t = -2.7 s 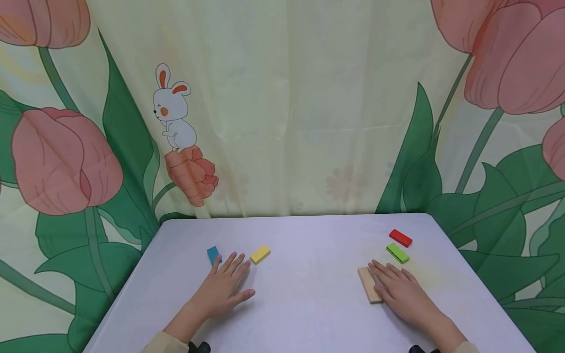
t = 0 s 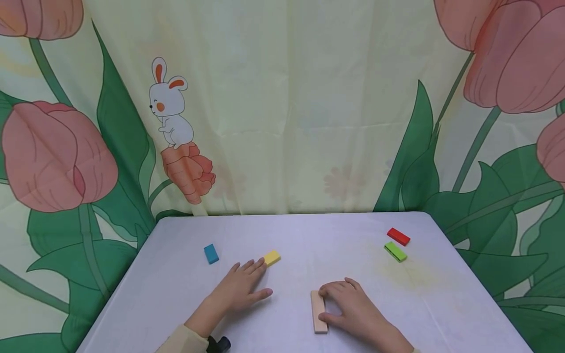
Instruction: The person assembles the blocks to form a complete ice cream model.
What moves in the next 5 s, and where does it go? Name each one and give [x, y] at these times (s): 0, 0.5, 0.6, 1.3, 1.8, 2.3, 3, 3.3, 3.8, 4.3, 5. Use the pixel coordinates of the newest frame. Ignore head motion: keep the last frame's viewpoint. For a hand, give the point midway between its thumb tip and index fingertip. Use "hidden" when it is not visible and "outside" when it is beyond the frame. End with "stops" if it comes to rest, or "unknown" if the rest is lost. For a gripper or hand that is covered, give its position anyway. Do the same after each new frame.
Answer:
yellow block: [270, 259] [281, 263] [283, 264] [301, 272] [308, 276] [309, 276] [312, 279] [313, 282] [313, 285] stops
left hand: [271, 279] [282, 284] [283, 285] [300, 293] [305, 282] [299, 269] [301, 271] [302, 273] unknown
right hand: [322, 310] [321, 311] [320, 311] [319, 311] [321, 288] [327, 273] [328, 278] [328, 281] [328, 285] stops

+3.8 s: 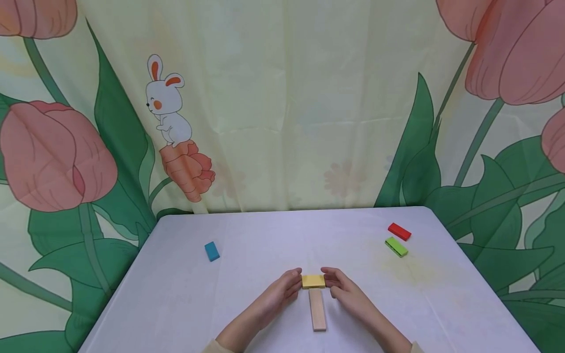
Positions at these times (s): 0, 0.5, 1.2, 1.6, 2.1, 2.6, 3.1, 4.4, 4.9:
green block: [396, 246] [396, 246] [396, 246] [396, 246] [396, 246] [396, 246] [395, 245] [381, 245] [369, 245]
right hand: [328, 281] [328, 282] [332, 280] [340, 277] [353, 270] [379, 250] [407, 251] [394, 252] [380, 251]

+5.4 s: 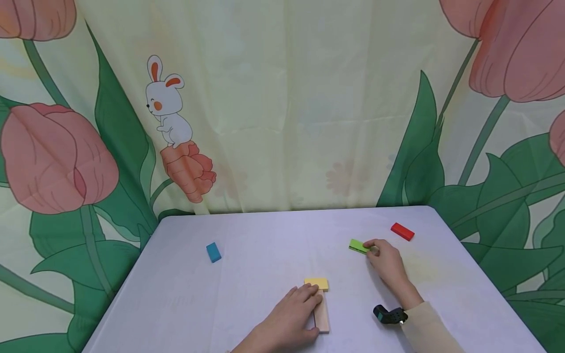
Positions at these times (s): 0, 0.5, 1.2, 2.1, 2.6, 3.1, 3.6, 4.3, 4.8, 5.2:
green block: [360, 247] [346, 249] [326, 256] [314, 265] [314, 264] [314, 264] [314, 264] [314, 269] stops
right hand: [370, 251] [355, 253] [337, 259] [324, 267] [328, 260] [333, 257] [332, 259] [332, 265] stops

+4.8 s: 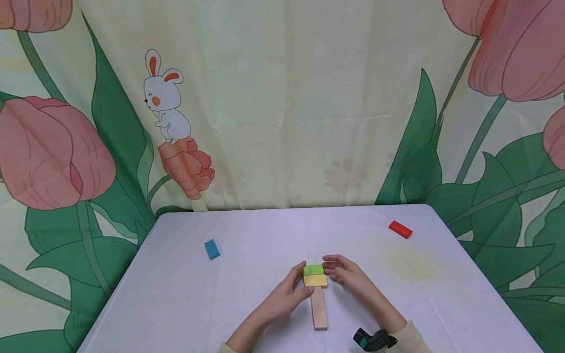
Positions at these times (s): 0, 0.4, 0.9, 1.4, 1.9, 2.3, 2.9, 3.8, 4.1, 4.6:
red block: [401, 228] [401, 228] [401, 228] [401, 228] [401, 228] [401, 228] [400, 228] [391, 233] [384, 234] [368, 235]
left hand: [313, 274] [314, 276] [319, 284] [326, 311] [323, 311] stops
right hand: [331, 266] [332, 266] [335, 263] [359, 252] [383, 244] [401, 237] [412, 236] [404, 238] [396, 239] [381, 240]

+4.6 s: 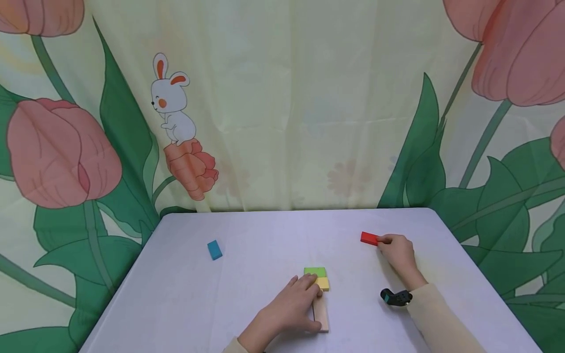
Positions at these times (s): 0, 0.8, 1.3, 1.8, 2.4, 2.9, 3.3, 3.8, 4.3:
red block: [371, 238] [339, 245] [331, 246] [323, 248] [315, 254] [314, 254] [313, 254] [314, 257] [314, 260]
left hand: [323, 317] [325, 317] [326, 318] [325, 316] [324, 316] [320, 273] [304, 250] [304, 251] [307, 258]
right hand: [383, 244] [352, 248] [341, 250] [333, 252] [326, 257] [331, 246] [331, 245] [330, 249] [330, 253]

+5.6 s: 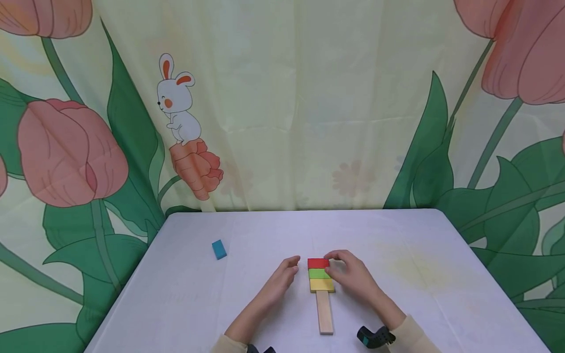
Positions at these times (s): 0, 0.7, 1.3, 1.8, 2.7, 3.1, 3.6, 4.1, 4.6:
blue block: [219, 249] [219, 249] [219, 249] [219, 249] [222, 247] [234, 246] [248, 244] [262, 242] [276, 243]
left hand: [302, 262] [267, 254] [230, 250] [219, 257] [225, 254] [232, 255] [246, 253] [263, 253] [278, 254]
right hand: [327, 266] [324, 302] stops

